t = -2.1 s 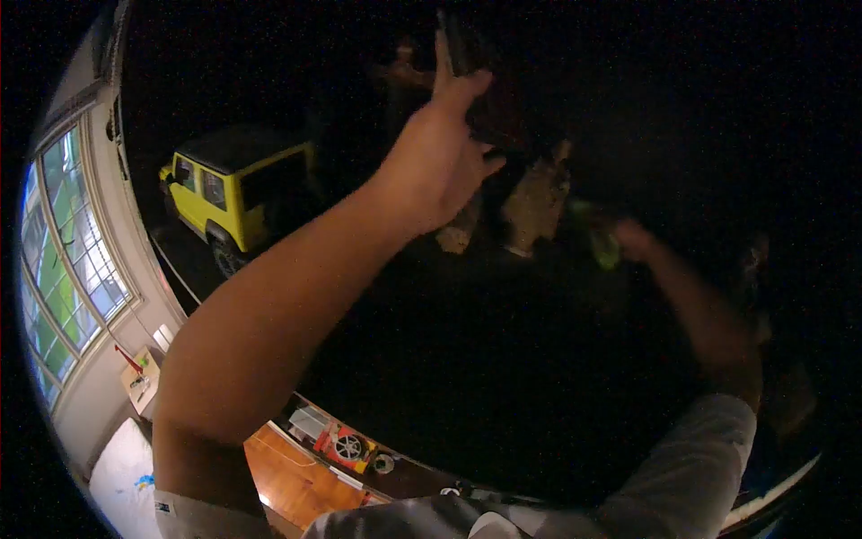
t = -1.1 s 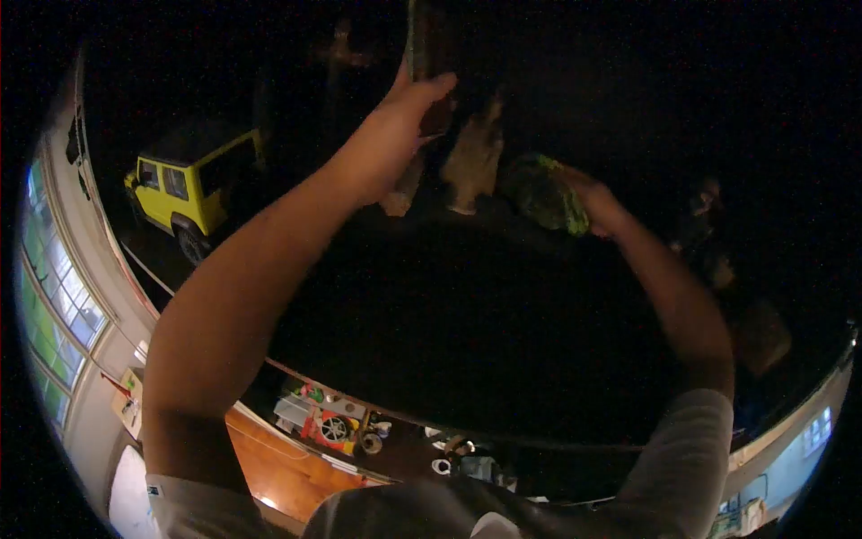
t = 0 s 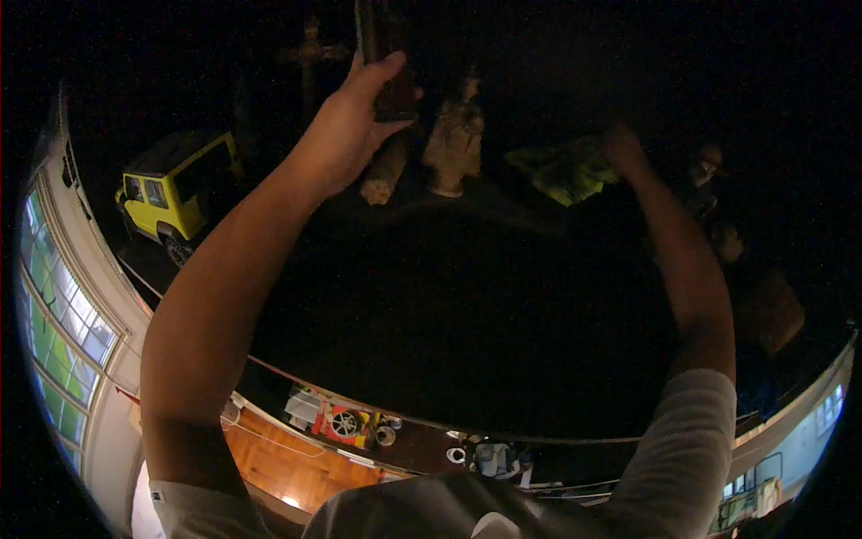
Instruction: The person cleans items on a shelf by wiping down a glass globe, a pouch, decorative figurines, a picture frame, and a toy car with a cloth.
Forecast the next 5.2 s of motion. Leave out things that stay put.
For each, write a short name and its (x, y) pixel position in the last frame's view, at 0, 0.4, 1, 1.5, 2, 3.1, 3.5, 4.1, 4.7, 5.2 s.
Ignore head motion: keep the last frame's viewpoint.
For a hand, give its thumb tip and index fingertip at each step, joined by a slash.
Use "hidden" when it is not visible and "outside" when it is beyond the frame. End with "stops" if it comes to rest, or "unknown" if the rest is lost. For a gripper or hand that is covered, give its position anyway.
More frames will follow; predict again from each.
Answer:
small portrait picture frame: (388, 47) (381, 57) (350, 57) (354, 56) (365, 36) (372, 44) (372, 41) (398, 55) (430, 68) (529, 115)
green cleaning cloth: (568, 170) (546, 172) (533, 153) (522, 138) (539, 189) (535, 191) (510, 184) (429, 239) (441, 236) (441, 236)
left hand: (392, 56)/(404, 57) (399, 65)/(406, 61) (412, 57)/(406, 41) (407, 66)/(408, 42) (411, 49)/(417, 37) (424, 67)/(425, 44) (429, 51)/(421, 40) (396, 35)/(436, 48) (381, 30)/(465, 47) (544, 145)/(499, 94)
right hand: (600, 142)/(603, 137) (535, 169)/(533, 152) (500, 146)/(497, 133) (515, 138)/(511, 127) (540, 206)/(527, 197) (530, 180)/(524, 179) (505, 193)/(499, 185) (421, 248)/(413, 220) (441, 155)/(465, 120) (593, 139)/(597, 124)

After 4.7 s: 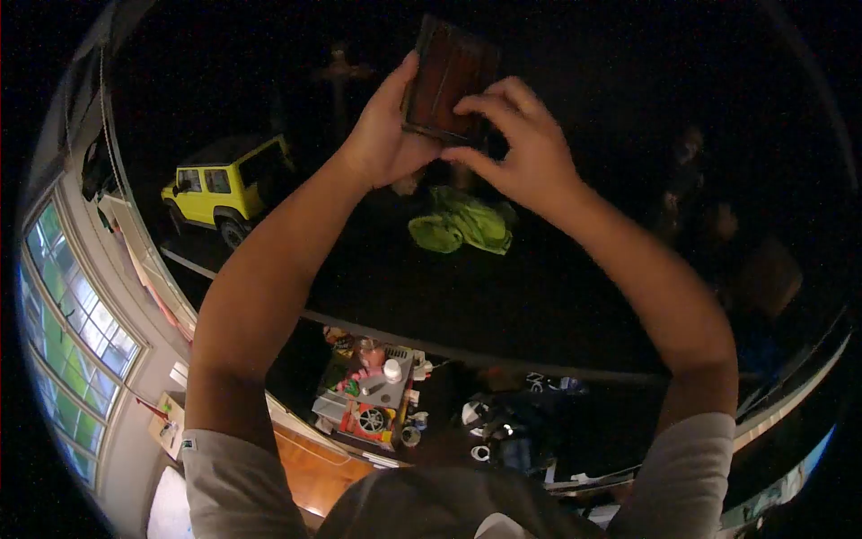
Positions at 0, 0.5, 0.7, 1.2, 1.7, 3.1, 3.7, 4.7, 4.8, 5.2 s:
small portrait picture frame: (451, 81) (504, 104) (590, 109) (613, 160) (595, 183) (588, 164) stops
green cleaning cloth: (462, 222) (462, 222) (462, 222) (462, 222) hidden (439, 219) (450, 216) hidden hidden hidden
beige robed, crowned figurine: (462, 175) (462, 175) (462, 175) (462, 175) (462, 175) (472, 144) (429, 97) (367, 73) (361, 69) (360, 60)
left hand: (412, 54)/(471, 64) (531, 128)/(499, 97) (642, 153)/(547, 99) (636, 194)/(581, 124) (609, 197)/(595, 171) (493, 138)/(444, 93) (433, 81)/(407, 55) (409, 82)/(377, 62) (407, 81)/(373, 61) (407, 76)/(371, 51)
right hand: (460, 141)/(475, 115) (575, 125)/(578, 114) (614, 143)/(594, 133) (628, 196)/(615, 177) (603, 187)/(605, 173) (483, 255)/(457, 218) (474, 235)/(451, 196) (480, 146)/(470, 134) stops

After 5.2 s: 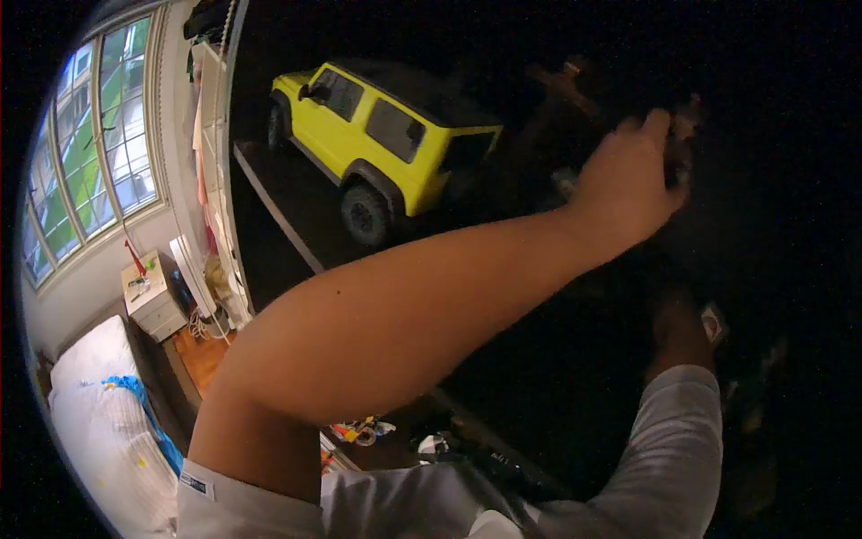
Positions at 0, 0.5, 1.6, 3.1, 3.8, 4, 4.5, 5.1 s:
green cleaning cloth: hidden hidden (610, 253) (582, 327) (571, 314) (577, 314) (566, 300) (587, 314)
beige robed, crowned figurine: (680, 155) (665, 170) (658, 203) (654, 204) (679, 235) (700, 268) (680, 254) (683, 256)
left hand: (677, 189)/(657, 129) (672, 189)/(648, 138) (667, 206)/(641, 138) (650, 182)/(625, 137) (669, 174)/(656, 145) (687, 196)/(691, 166) (691, 171)/(702, 172) (696, 198)/(676, 177)
right hand: (628, 256)/(623, 235) (621, 244)/(615, 222) (621, 234)/(620, 219) (603, 310)/(617, 281) (561, 356)/(571, 292) (588, 358)/(603, 297) (556, 330)/(556, 291) (640, 261)/(662, 232)

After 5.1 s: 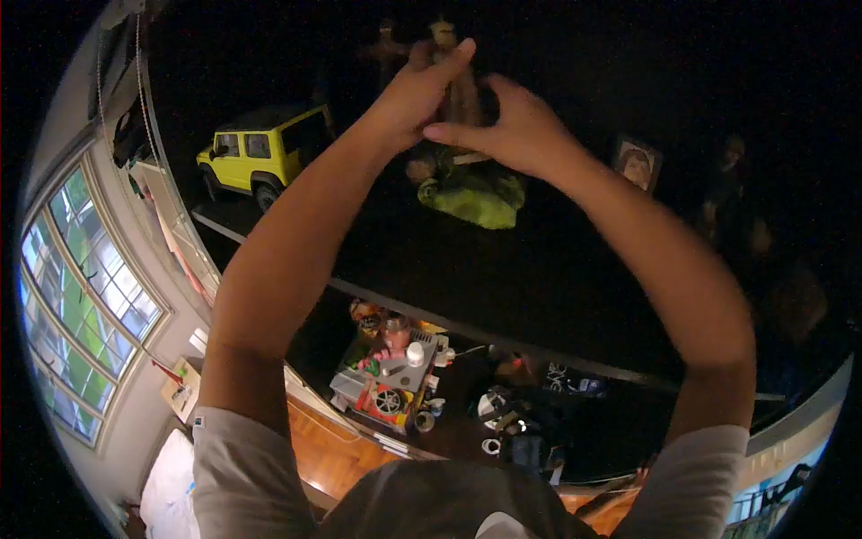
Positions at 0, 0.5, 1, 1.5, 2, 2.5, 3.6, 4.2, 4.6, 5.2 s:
green cleaning cloth: (474, 197) (474, 197) (474, 197) (474, 197) (460, 194) (535, 159) (516, 124) hidden hidden hidden
beige robed, crowned figurine: (459, 94) (552, 119) (559, 120) (573, 128) (564, 117) stops
rolled tan bundle tied with green string: (428, 163) (428, 163) (428, 163) (428, 163) (428, 163) (435, 149) (376, 51) (381, 20) (387, 20) (366, 26)
left hand: (466, 50)/(466, 48) (454, 79)/(444, 84) (475, 125)/(462, 121) (444, 128)/(434, 122) (434, 129)/(420, 127) (449, 161)/(419, 150) (426, 83)/(402, 83) (433, 65)/(411, 71) (437, 68)/(419, 64) (422, 58)/(402, 58)
right hand: (444, 122)/(477, 93) (549, 130)/(550, 106) (549, 123)/(549, 104) (554, 133)/(553, 120) (445, 204)/(433, 167) (532, 138)/(530, 126) (495, 103)/(496, 91) (550, 117)/(556, 107) (551, 120)/(556, 109) (472, 119)/(461, 122)

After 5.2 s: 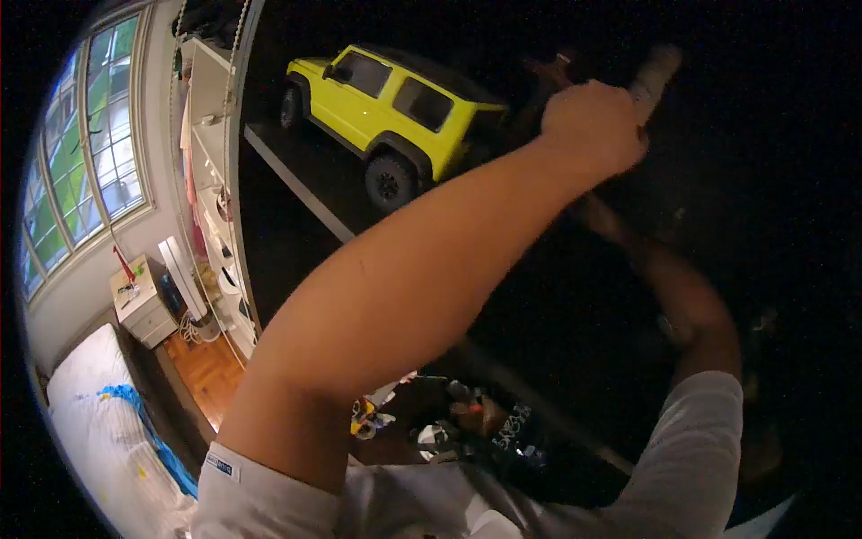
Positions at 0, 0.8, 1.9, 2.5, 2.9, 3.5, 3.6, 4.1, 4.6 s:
green cleaning cloth: hidden (559, 227) (624, 242) (661, 148) (617, 195) (637, 147) (623, 163) (648, 155) (641, 168)
rolled tan bundle tied with green string: (646, 92) (611, 151) (644, 156) (656, 175) (655, 159) (662, 140) (673, 138) (666, 202) (655, 211)
left hand: (640, 145)/(610, 122) (601, 169)/(571, 150) (625, 163)/(604, 168) (635, 173)/(634, 176) (621, 193)/(619, 178) (605, 174)/(616, 133) (604, 172)/(614, 126) (613, 172)/(638, 118) (640, 165)/(631, 111)
right hand: (577, 187)/(563, 182) (566, 247)/(556, 227) (647, 233)/(634, 210) (688, 146)/(699, 131) (638, 200)/(644, 172) (648, 161)/(656, 132) (637, 176)/(642, 140) (640, 173)/(656, 132) (642, 172)/(662, 135)

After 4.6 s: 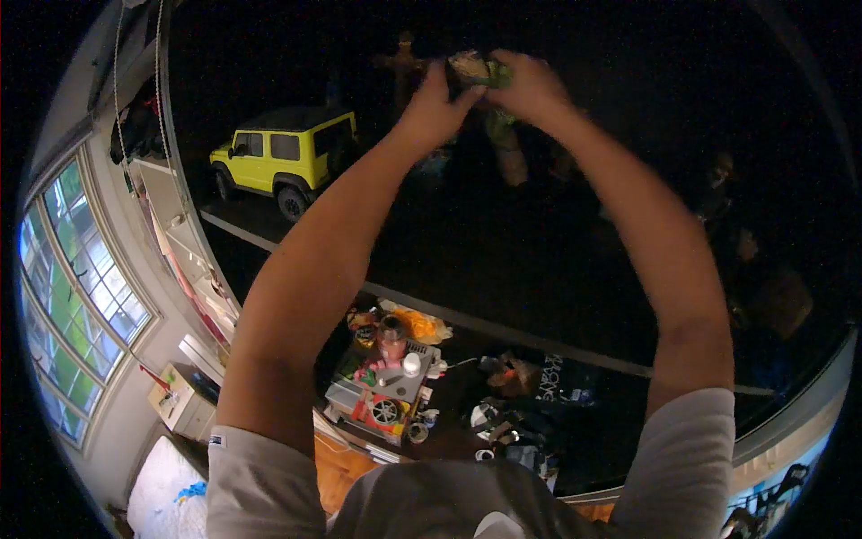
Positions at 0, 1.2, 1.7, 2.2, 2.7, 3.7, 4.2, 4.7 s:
green cleaning cloth: (497, 92) (517, 106) (563, 133) (585, 121) (562, 114) (496, 170) (495, 185) (492, 184)
rolled tan bundle tied with green string: (496, 119) (464, 86) (485, 89) (527, 145) (567, 209) stops
small blue figurine: (432, 162) (432, 162) (432, 162) (432, 162) (438, 140) (451, 87) (446, 85) (454, 87)
left hand: (477, 90)/(453, 54) (447, 50)/(447, 48) (486, 73)/(479, 57) (516, 160)/(515, 128) (510, 147)/(514, 114) (461, 94)/(431, 50) (456, 89)/(422, 46) (456, 77)/(443, 64)
right hand: (484, 95)/(490, 56) (510, 55)/(512, 72) (545, 97)/(547, 100) (577, 88)/(592, 90) (543, 81)/(555, 79) (488, 156)/(471, 149) (489, 169)/(475, 149) (483, 179)/(470, 160)

